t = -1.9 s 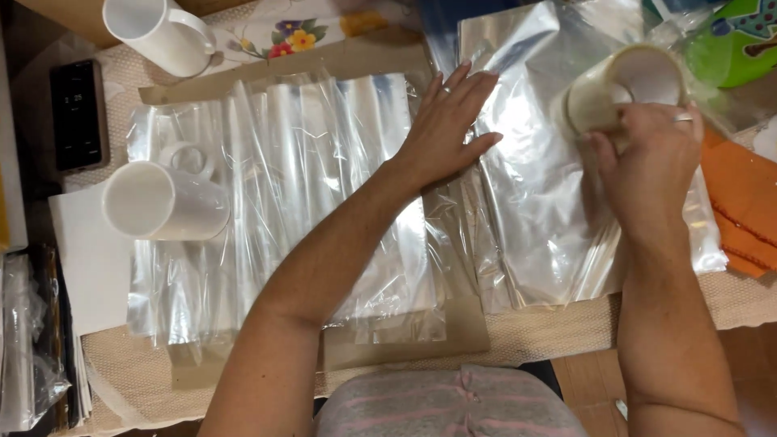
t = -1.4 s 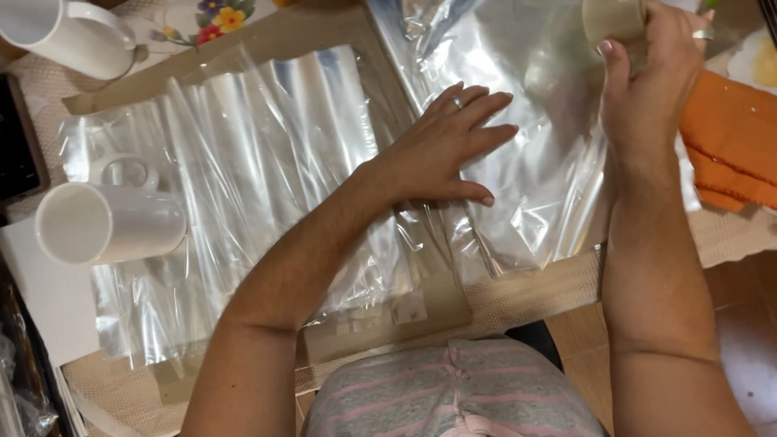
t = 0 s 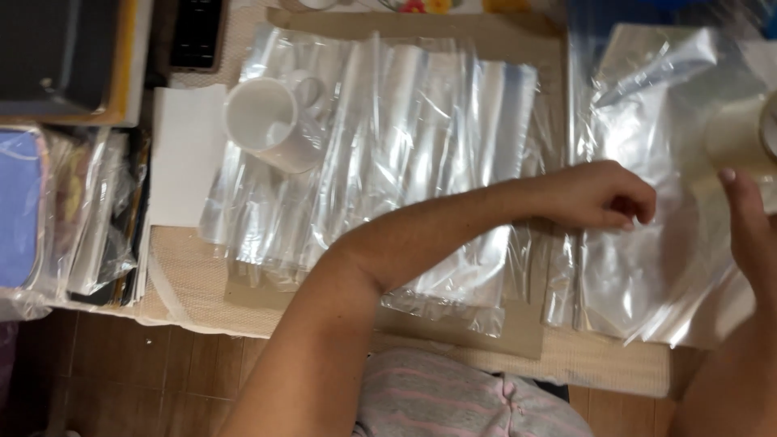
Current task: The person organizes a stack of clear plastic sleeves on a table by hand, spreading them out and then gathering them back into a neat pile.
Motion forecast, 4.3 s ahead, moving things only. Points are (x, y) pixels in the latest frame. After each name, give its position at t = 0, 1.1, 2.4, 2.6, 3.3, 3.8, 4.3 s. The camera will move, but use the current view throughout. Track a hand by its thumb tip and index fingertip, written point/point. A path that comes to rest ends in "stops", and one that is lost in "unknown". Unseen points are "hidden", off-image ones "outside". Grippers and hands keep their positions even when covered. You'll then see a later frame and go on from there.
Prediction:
stacked clear tape rolls: (747, 134) outside hidden hidden hidden hidden hidden
white ceramic mug: (273, 124) (273, 124) (254, 120) (273, 82) outside outside outside
left hand: (632, 229)/(645, 225) (626, 266)/(637, 226) (405, 226)/(411, 217) (421, 242)/(431, 208) (419, 261)/(447, 211) (419, 263)/(448, 216) (380, 166)/(295, 97)
right hand: (720, 174)/(720, 149) (434, 86)/(444, 27) (292, 152)/(294, 126) (314, 130)/(334, 103) (471, 4)/outside (385, 55)/(396, 46) outside

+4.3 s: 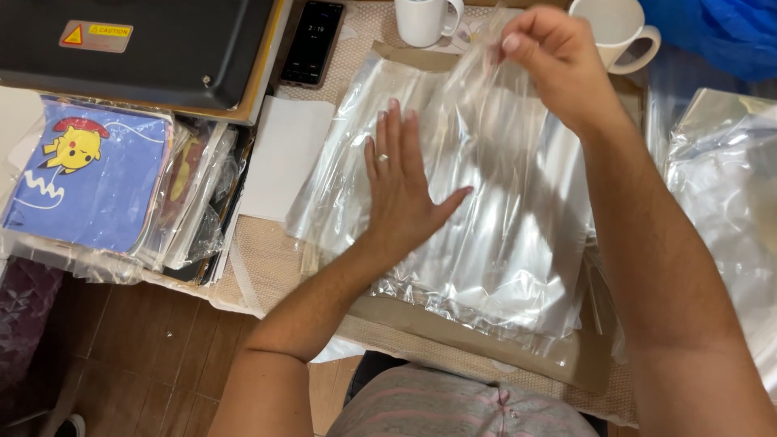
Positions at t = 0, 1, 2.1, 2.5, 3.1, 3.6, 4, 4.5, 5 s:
stack of clear plastic sleeves: (461, 200) (461, 200) (448, 195) (450, 195) (443, 191) (490, 211) (455, 204) (447, 208) (456, 203)
thin bunch of clear plastic sleeves: (486, 97) (280, 171) (287, 151) stops
left hand: (470, 188)/(416, 117) (310, 178)/(317, 171) (358, 156)/(324, 131) (356, 160)/(336, 134) (357, 178)/(347, 162) (392, 195)/(387, 178) (395, 163)/(408, 165) (415, 189)/(405, 149) (414, 203)/(398, 137)
right hand: (504, 36)/(497, 46) (580, 219)/(634, 186) (595, 223)/(639, 206) (576, 223)/(595, 233) (528, 197)/(540, 205) (611, 189)/(637, 202) (442, 178)/(451, 161) (503, 177)/(538, 139) (492, 167)/(566, 130)

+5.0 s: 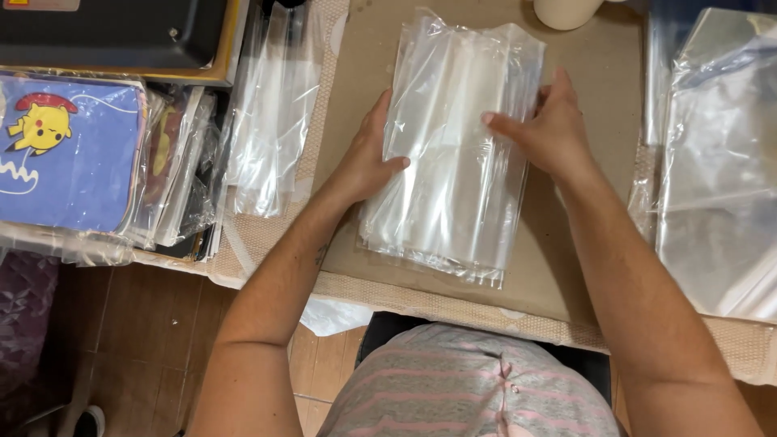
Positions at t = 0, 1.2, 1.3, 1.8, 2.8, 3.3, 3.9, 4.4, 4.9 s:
stack of clear plastic sleeves: (452, 152) (450, 160) (450, 160) (450, 160) (450, 160) (450, 160) (450, 160) (458, 150) (440, 138)
thin bunch of clear plastic sleeves: (272, 112) (328, 66) (355, 86) (470, 61) (371, 98) (359, 125) (366, 108) (331, 76) (332, 95)
left hand: (408, 159)/(384, 89) (323, 43)/outside (342, 50)/(346, 19) (345, 58)/(360, 38) (416, 95)/(427, 91) (438, 133)/(411, 122) (385, 72)/(352, 74) (380, 124)/(386, 129) (380, 138)/(388, 119)
right hand: (487, 113)/(564, 66) (387, 69)/(368, 31) (401, 62)/(371, 44) (499, 47)/(499, 58) (444, 80)/(453, 24) (446, 83)/(443, 87) (438, 89)/(453, 101) (512, 101)/(560, 67) (495, 138)/(490, 161)

